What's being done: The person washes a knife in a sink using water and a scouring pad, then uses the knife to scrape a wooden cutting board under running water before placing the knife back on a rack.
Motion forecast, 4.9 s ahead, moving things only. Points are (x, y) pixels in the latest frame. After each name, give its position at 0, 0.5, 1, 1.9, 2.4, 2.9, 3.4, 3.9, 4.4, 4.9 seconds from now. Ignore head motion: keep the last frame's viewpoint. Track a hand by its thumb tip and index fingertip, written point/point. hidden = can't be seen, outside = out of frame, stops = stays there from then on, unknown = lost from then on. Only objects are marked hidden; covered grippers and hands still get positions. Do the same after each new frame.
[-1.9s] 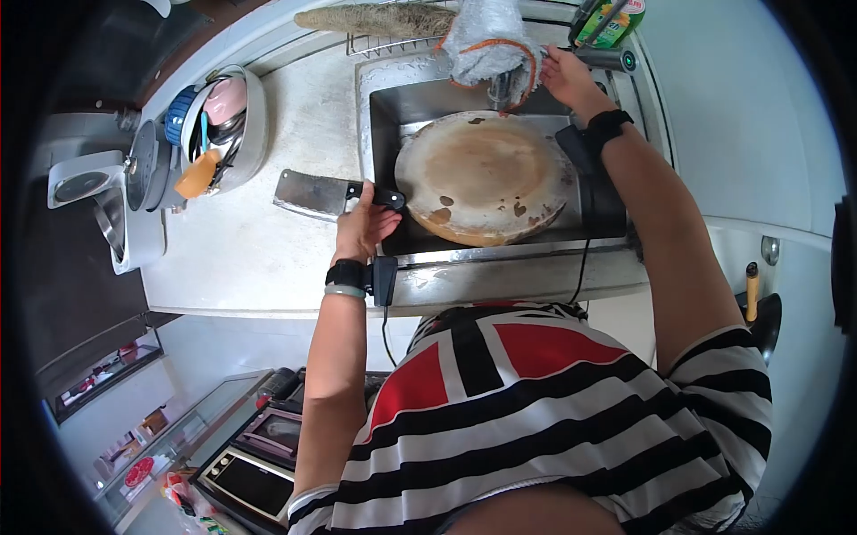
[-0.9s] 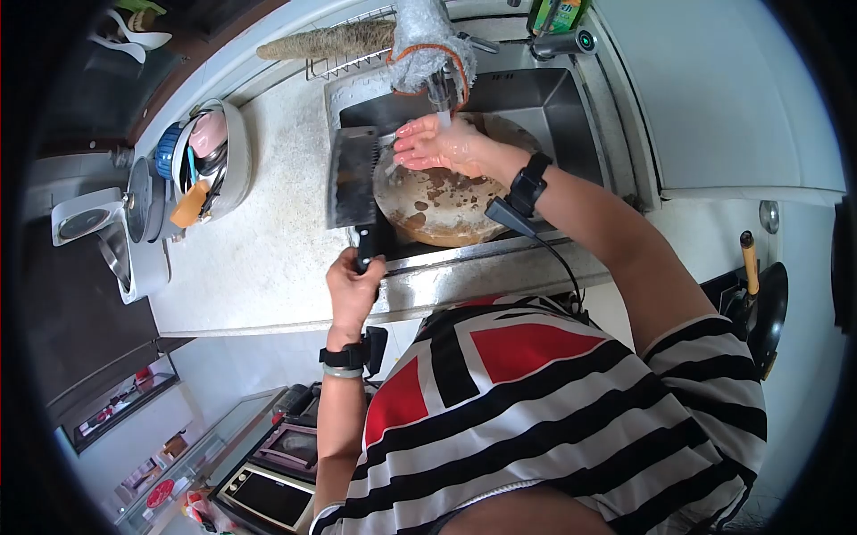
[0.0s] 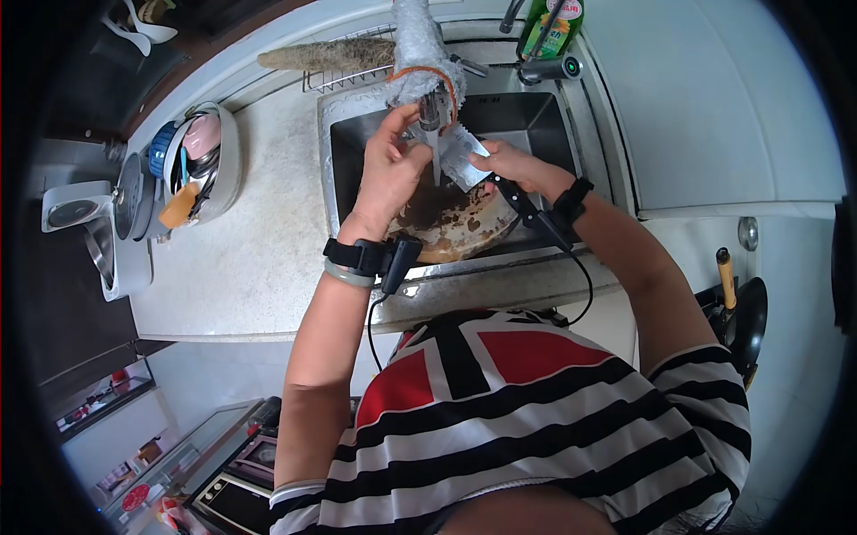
steel cleaver with black handle: (469, 163) (431, 197) (422, 213) (455, 171) (498, 156) (487, 177) (453, 199) (439, 178) (500, 143) (481, 154)
round wooden cutting board: (449, 198) (449, 198) (437, 196) (456, 188) stops
left hand: (425, 148)/(422, 107) (383, 182)/(375, 161) (384, 221)/(396, 229) (412, 213)/(405, 220) (414, 212)/(408, 219) (412, 215)/(408, 221) stops
right hand: (468, 157)/(467, 161) (445, 204)/(450, 184) (429, 221)/(442, 208) (465, 177)/(480, 178) (499, 168)/(512, 168) (494, 187)/(506, 192) (469, 206)/(480, 208) (455, 186)/(466, 192) (497, 160)/(510, 163) (491, 166)/(500, 172)

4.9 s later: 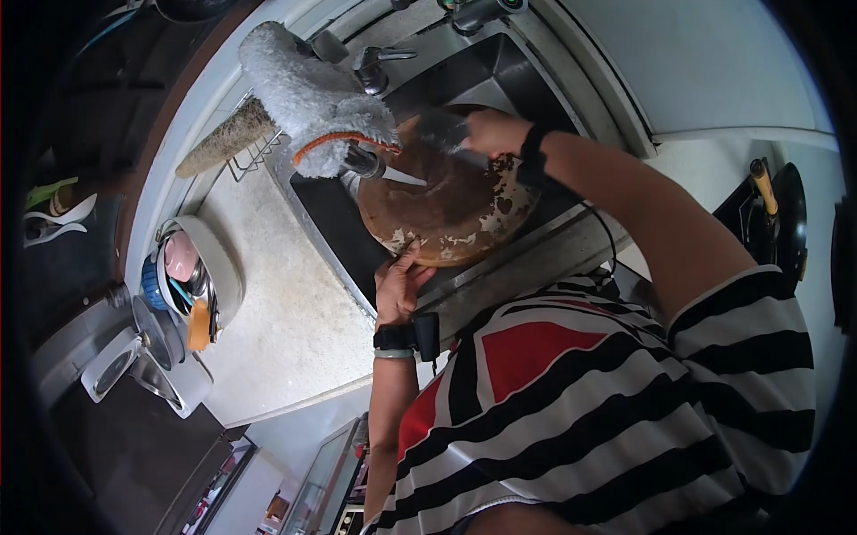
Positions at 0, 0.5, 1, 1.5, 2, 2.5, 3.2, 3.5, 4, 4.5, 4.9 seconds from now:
steel cleaver with black handle: (453, 135) (419, 174) (412, 171) (498, 108) (467, 152) (418, 203) (426, 182) (474, 118) (457, 144) (522, 137) (529, 142)
round wooden cutting board: (449, 185) (451, 183) (455, 180) (457, 181) (454, 182) (456, 183) (455, 182) (457, 181) (458, 178) (465, 175) (468, 174)
left hand: (414, 244)/(414, 242) (414, 238)/(414, 240) (414, 238)/(414, 237) (413, 237)/(414, 235) (413, 238)/(415, 236) (375, 238)/(410, 241) (370, 239)/(413, 242) (368, 231)/(410, 238) (373, 232)/(417, 240) (367, 190)/(397, 191) (375, 168)/(392, 174)
right hand: (470, 145)/(481, 145) (430, 174)/(448, 173) (427, 170)/(446, 170) (497, 121)/(511, 126) (477, 161)/(489, 163) (437, 203)/(455, 202) (441, 184)/(458, 183) (480, 137)/(498, 135) (473, 150)/(491, 151) (533, 147)/(556, 147) (541, 153)/(561, 151)

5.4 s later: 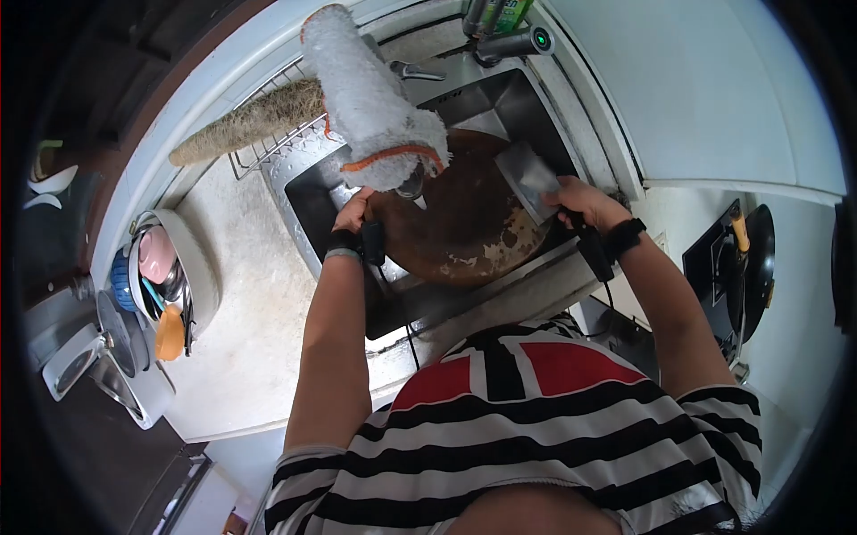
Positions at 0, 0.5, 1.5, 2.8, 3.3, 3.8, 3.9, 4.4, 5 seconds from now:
steel cleaver with black handle: (534, 186) (503, 176) (477, 177) (464, 184) (436, 244) (521, 181) (522, 185) (477, 196) (479, 185)
round wooden cutting board: (458, 205) (443, 216) (429, 226) (429, 228) (430, 225) (426, 223) (428, 223) (440, 231) (440, 239)
left hand: (375, 187)/(385, 192) (370, 222)/(377, 213) (378, 271)/(380, 257) (381, 270)/(380, 258) (382, 269)/(381, 258) (335, 277)/(347, 271) (346, 283)/(349, 273) (410, 319)/(408, 298) (426, 333)/(426, 324)
right hand: (540, 194)/(545, 193) (513, 197)/(515, 192) (488, 191)/(502, 194) (472, 188)/(482, 187) (453, 250)/(466, 247) (530, 194)/(545, 205) (531, 196)/(544, 203) (490, 205)/(501, 206) (494, 192)/(509, 197)

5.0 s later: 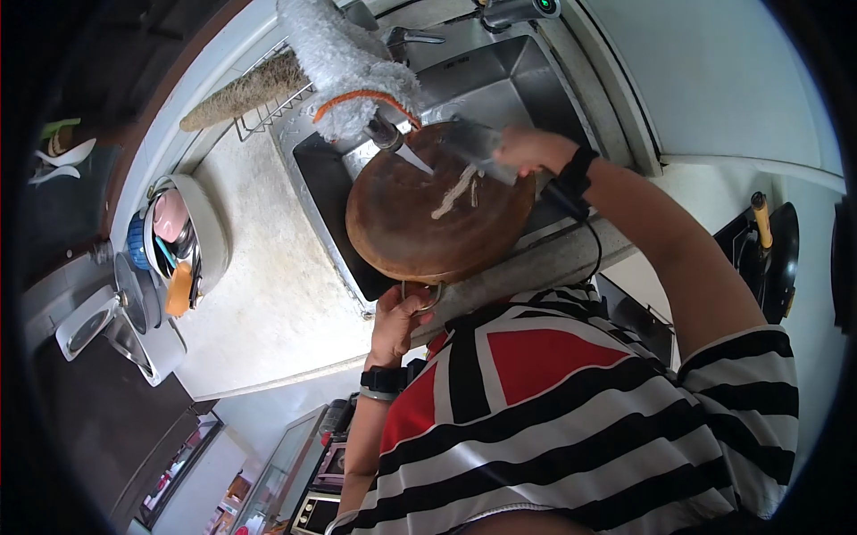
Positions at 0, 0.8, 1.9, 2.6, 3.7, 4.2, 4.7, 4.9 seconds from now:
steel cleaver with black handle: (483, 150) (508, 126) (478, 127) (507, 115) (415, 172) (423, 172) (487, 124) (425, 167)
round wooden cutting board: (439, 202) (438, 189) (454, 175) (458, 175) (430, 187) stops
left hand: (418, 297)/(420, 287) (387, 241)/(389, 237) (418, 224)/(420, 219) (417, 226)/(418, 218) (403, 241)/(395, 235) (401, 245)/(395, 241) (401, 247)/(398, 239) (403, 248)/(403, 241)
right hand: (498, 157)/(515, 163) (517, 136)/(533, 135) (483, 142)/(498, 141) (504, 137)/(519, 141) (433, 179)/(448, 185) (444, 181)/(461, 193) (484, 139)/(501, 141) (437, 170)/(456, 177)

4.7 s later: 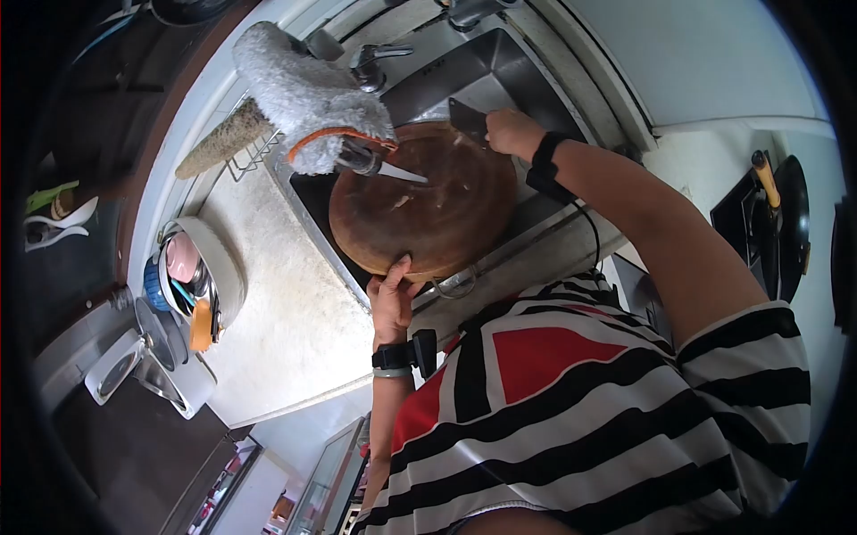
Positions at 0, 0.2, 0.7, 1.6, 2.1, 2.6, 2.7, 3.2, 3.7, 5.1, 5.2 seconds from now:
steel cleaver with black handle: (473, 124) (417, 178) (454, 122) (413, 175) (468, 117) (431, 211) (465, 168) (401, 225) (434, 162) (458, 130) (429, 177)
left hand: (404, 260)/(402, 252) (406, 260)/(407, 253) (406, 260)/(408, 253) (411, 256)/(416, 251) (410, 252)/(416, 249) (389, 241)/(408, 243) (389, 241)/(408, 242) (395, 247)/(410, 245) (418, 257)/(417, 252) (419, 246)/(420, 247) (419, 245)/(421, 247)
right hand: (471, 140)/(489, 139) (428, 179)/(448, 183) (459, 137)/(477, 134) (424, 173)/(439, 173) (474, 128)/(490, 128) (452, 211)/(469, 201) (479, 176)/(498, 169) (418, 226)/(431, 214) (431, 162)/(453, 166) (471, 144)/(483, 139) (447, 182)/(467, 182)

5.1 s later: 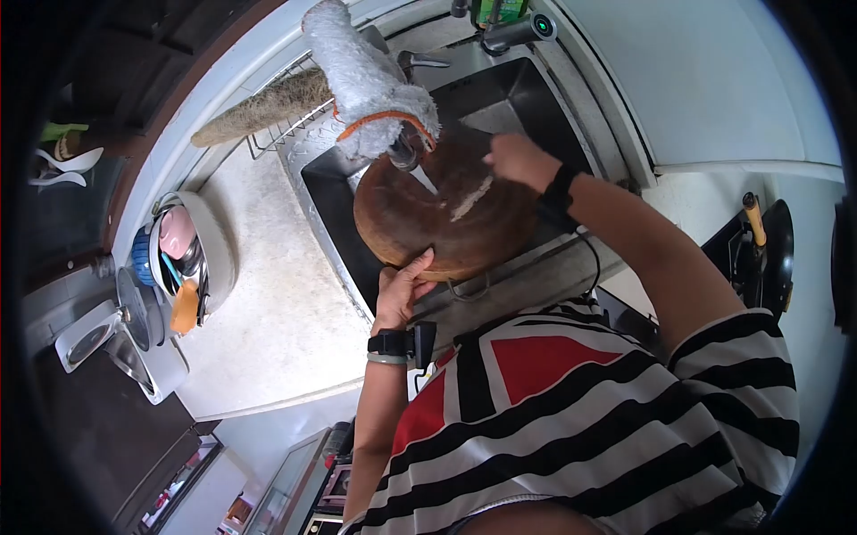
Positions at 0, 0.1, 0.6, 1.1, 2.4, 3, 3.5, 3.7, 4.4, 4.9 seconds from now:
steel cleaver with black handle: (477, 147) (446, 188) (525, 162) (506, 161) (445, 213) (472, 229) (462, 213) (489, 215) (525, 217) (431, 227)
left hand: (428, 253)/(426, 255) (428, 252)/(426, 256) (388, 233)/(397, 231) (393, 230)/(393, 222) (403, 250)/(424, 247) (396, 248)/(423, 244) (401, 245)/(429, 243) (401, 246)/(426, 243) (394, 244)/(420, 245) (390, 245)/(414, 245)
right hand: (487, 162)/(498, 160) (463, 194)/(481, 197) (535, 174)/(550, 175) (519, 170)/(535, 177) (469, 218)/(478, 205) (493, 244)/(508, 232) (489, 227)/(503, 220) (506, 230)/(520, 229) (540, 235)/(552, 228) (454, 232)/(466, 231)

